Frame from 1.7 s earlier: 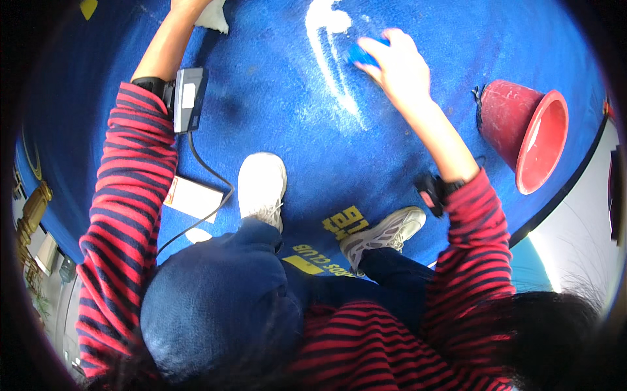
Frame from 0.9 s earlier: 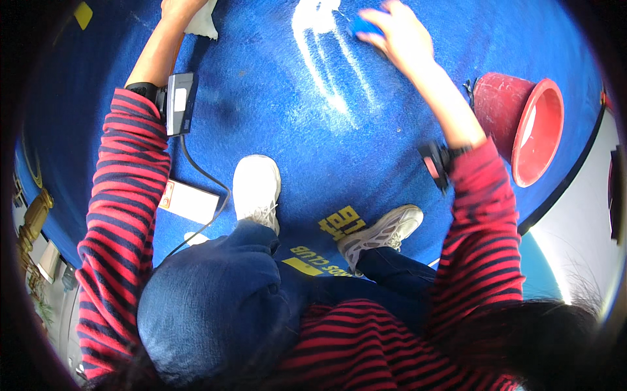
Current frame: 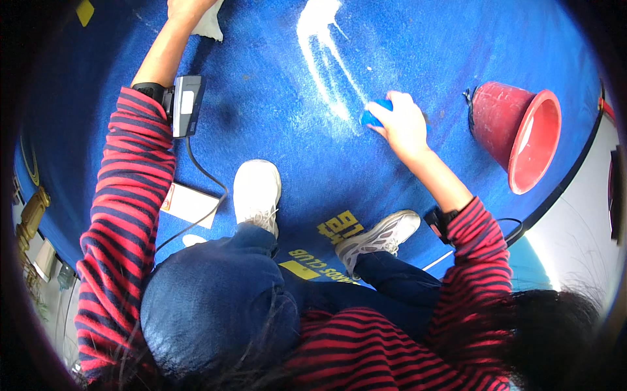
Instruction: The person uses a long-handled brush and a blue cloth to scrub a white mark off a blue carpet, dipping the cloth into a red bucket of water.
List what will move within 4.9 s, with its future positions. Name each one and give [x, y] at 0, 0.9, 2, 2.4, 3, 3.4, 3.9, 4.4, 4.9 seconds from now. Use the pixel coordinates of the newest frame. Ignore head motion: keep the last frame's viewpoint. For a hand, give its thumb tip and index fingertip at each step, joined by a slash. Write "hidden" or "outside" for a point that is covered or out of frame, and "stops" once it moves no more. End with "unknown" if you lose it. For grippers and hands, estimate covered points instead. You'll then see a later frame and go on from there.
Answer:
blue cloth with dark trim: [382, 113] [340, 68] [361, 134] [314, 59] [322, 97] [330, 18] [340, 3] outside outside
right hand: [372, 124]/[369, 104] [318, 73]/[320, 55] [349, 140]/[344, 120] [292, 61]/[294, 42] [301, 100]/[299, 84] [315, 12]/outside outside [280, 18]/outside outside

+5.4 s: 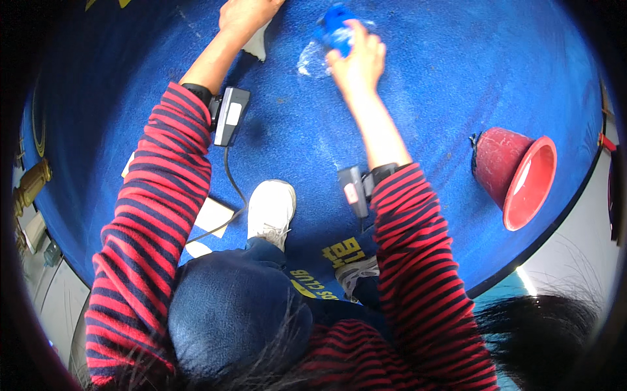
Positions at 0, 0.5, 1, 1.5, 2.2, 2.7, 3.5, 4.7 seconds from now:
blue cloth with dark trim: [339, 31] [377, 29] [312, 94] [317, 140] [509, 268] [466, 277] [464, 250] [459, 252]
red plastic bucket: [516, 174] [516, 174] [516, 174] [516, 174] [516, 174] [516, 174] [516, 174] [529, 165]
left hand: outside outside outside [277, 1]/outside [226, 2]/outside [246, 5]/outside [602, 196]/[606, 172] [542, 97]/[521, 81]
right hand: [332, 55]/[347, 26] [379, 28]/[392, 7] [333, 82]/[328, 61] [329, 132]/[313, 118] [513, 278]/[520, 253] [468, 286]/[474, 275] [453, 248]/[471, 254] [466, 250]/[473, 243]

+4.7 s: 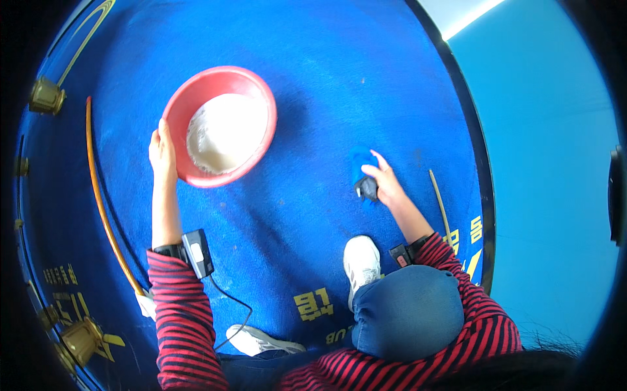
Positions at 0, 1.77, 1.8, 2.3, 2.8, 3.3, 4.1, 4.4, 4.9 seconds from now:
blue cloth with dark trim: [366, 173] [290, 89] [289, 89] [247, 101] [249, 115] [253, 95] [420, 181] [421, 159] [417, 172]
red plastic bucket: [218, 127] [222, 129] [222, 129] [221, 128] [220, 128] [223, 126] [210, 132] stops
left hand: [161, 120]/[168, 126] [177, 118]/[176, 132] [177, 117]/[177, 131] unknown
right hand: [362, 167]/[364, 150] [280, 90]/[287, 65] [280, 91]/[287, 66] [256, 107]/[234, 93] [247, 114]/[242, 111] [260, 102]/[238, 85] [414, 183]/[422, 170] [415, 152]/[423, 144] [409, 166]/[417, 157]

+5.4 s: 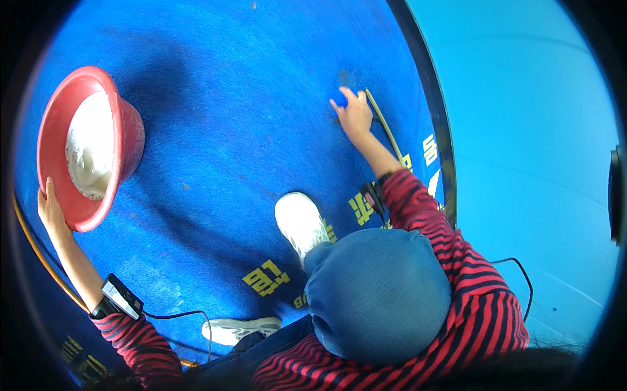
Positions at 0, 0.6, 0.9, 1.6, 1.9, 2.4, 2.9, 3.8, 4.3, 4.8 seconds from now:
blue cloth with dark trim: [345, 104] [345, 99] [355, 65] [344, 105] [354, 60] [353, 65] [348, 79] [350, 83] [346, 101] [358, 81]
right hand: [333, 101]/[342, 89] [334, 96]/[343, 84] [342, 63]/[353, 55] [336, 101]/[342, 88] [345, 58]/[355, 52] [344, 63]/[353, 56] [339, 75]/[347, 66] [337, 80]/[351, 67] [331, 95]/[342, 91] [348, 76]/[355, 69]

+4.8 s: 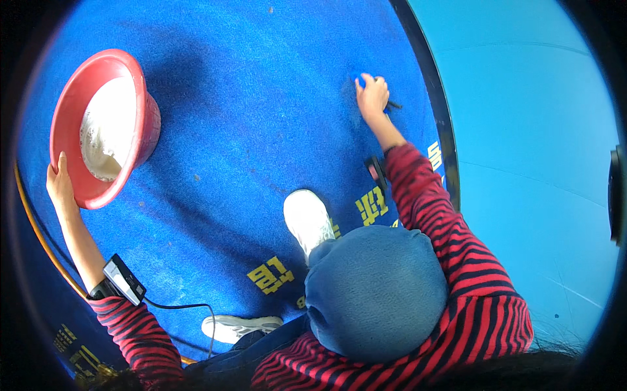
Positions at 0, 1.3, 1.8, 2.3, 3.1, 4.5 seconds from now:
blue cloth with dark trim: [365, 88] [367, 82] [368, 99] [365, 96] [360, 103] [371, 94]
right hand: [356, 83]/[362, 77] [354, 74]/[362, 68] [345, 82]/[356, 80] [351, 84]/[361, 86] [347, 110]/[345, 95] [367, 97]/[354, 79]

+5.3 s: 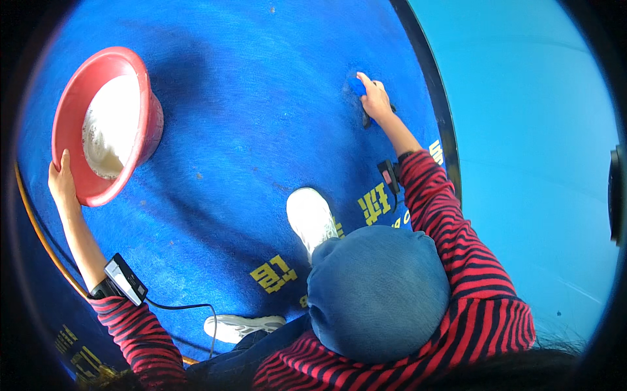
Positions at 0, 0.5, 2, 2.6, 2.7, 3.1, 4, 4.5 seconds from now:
blue cloth with dark trim: [366, 98] [364, 99] [370, 74] [370, 74] [368, 77] [366, 73] [349, 107] [348, 102]
red plastic bucket: [106, 125] [102, 129] [99, 140] stops
left hand: [64, 149]/[63, 154] [62, 152]/[62, 156] [58, 165]/[58, 169] [57, 163]/[56, 165] stops
right hand: [361, 96]/[356, 75] [349, 91]/[357, 83] [357, 58]/[367, 58] [355, 54]/[365, 55] [354, 60]/[364, 59] [351, 56]/[361, 56] [334, 90]/[344, 85] [334, 88]/[343, 83]

